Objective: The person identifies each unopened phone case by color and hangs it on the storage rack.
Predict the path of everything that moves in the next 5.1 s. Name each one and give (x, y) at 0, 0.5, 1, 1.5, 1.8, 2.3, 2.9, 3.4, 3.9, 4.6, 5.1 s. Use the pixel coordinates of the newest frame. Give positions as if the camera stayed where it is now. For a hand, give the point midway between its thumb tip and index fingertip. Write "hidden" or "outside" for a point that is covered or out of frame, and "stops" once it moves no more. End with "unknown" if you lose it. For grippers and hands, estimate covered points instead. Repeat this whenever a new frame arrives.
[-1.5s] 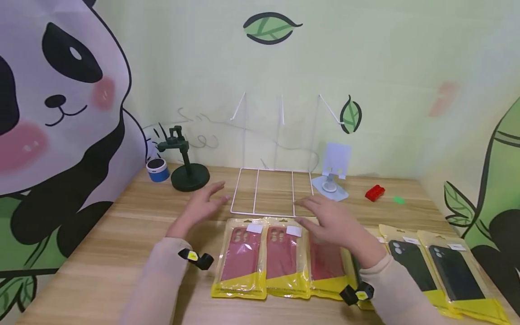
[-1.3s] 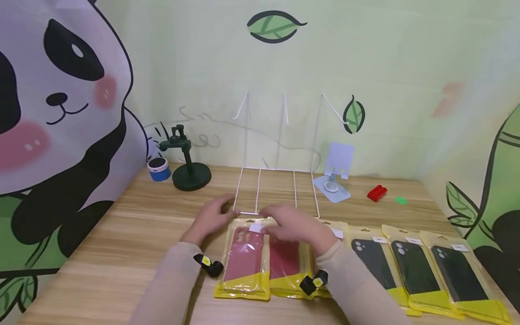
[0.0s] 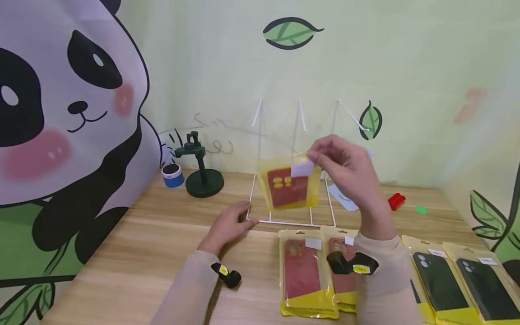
red phone case in yellow pouch: (288, 184) (308, 161) (294, 150) (295, 150) (298, 147) (302, 141) (305, 147) stops
red phone case in yellow pouch: (305, 273) (305, 273) (305, 273) (305, 273) (305, 273) (305, 273) (305, 273) (305, 273) (303, 271) (301, 263) (301, 263)
right hand: (302, 159) (320, 134) (314, 138) (318, 135) (318, 135) (316, 133) (324, 139) (295, 219) (297, 233) (300, 225) (298, 221)

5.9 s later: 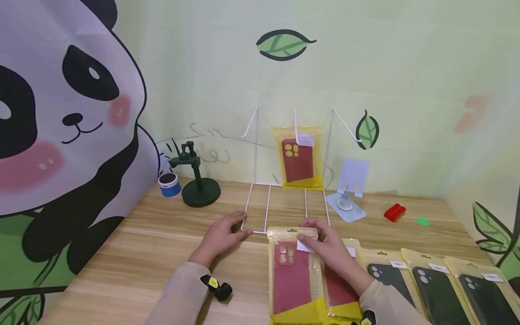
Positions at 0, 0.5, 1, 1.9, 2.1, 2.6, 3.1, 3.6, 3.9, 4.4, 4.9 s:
red phone case in yellow pouch: (295, 275) (263, 254) (255, 245) (304, 176) (300, 179) (301, 175) (299, 170) (298, 169) stops
right hand: (293, 225) (268, 232) (261, 204) (312, 145) (308, 146) (308, 147) (309, 146) (311, 145) (313, 145) (322, 160) (334, 221)

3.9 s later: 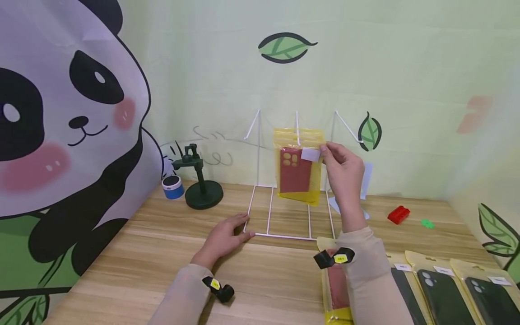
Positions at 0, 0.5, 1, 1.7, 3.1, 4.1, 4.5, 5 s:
red phone case in yellow pouch: (338, 283) (338, 283) (338, 283) (345, 283) (328, 266) (275, 204) (299, 187) (299, 186)
right hand: (315, 146) (324, 161) (336, 223) (342, 244) (338, 225) (296, 175) (313, 151) (312, 152)

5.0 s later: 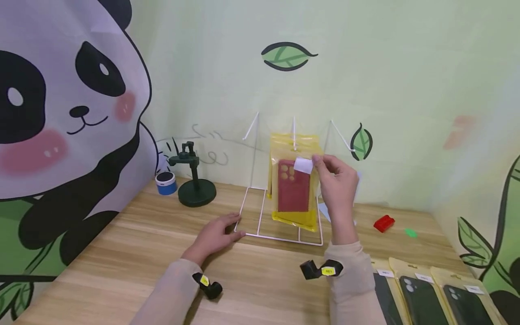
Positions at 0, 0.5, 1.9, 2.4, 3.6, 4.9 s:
black phone case in yellow pouch: (388, 299) (388, 299) (388, 299) (388, 299) (388, 299) (380, 287)
right hand: (307, 156) (306, 158) (311, 158) (323, 155) (348, 207) (360, 242)

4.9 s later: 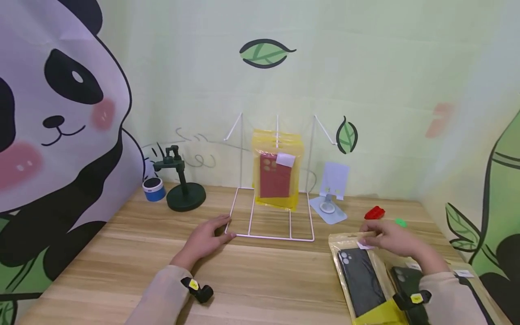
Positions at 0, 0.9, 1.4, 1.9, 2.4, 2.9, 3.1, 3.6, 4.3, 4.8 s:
black phone case in yellow pouch: (363, 280) (335, 240) (349, 240) (315, 175) (324, 180) (321, 177) (322, 173) (320, 166) (322, 170) (323, 170)
right hand: (349, 235) (343, 216) (372, 169) (327, 150) (336, 148) (338, 150) (337, 150) (335, 150) (336, 149) (349, 170)

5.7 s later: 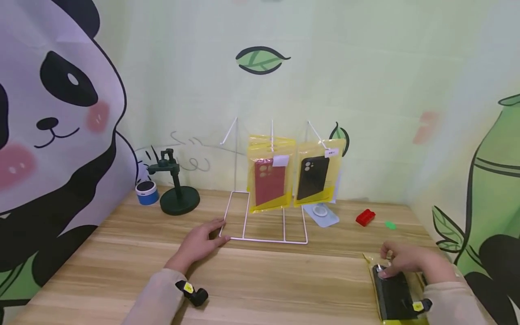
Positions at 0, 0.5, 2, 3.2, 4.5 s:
black phone case in yellow pouch: (395, 292) (351, 298) (328, 285) (321, 211) (312, 178)
right hand: (368, 258) (336, 264) (329, 246) (339, 184) (328, 151)

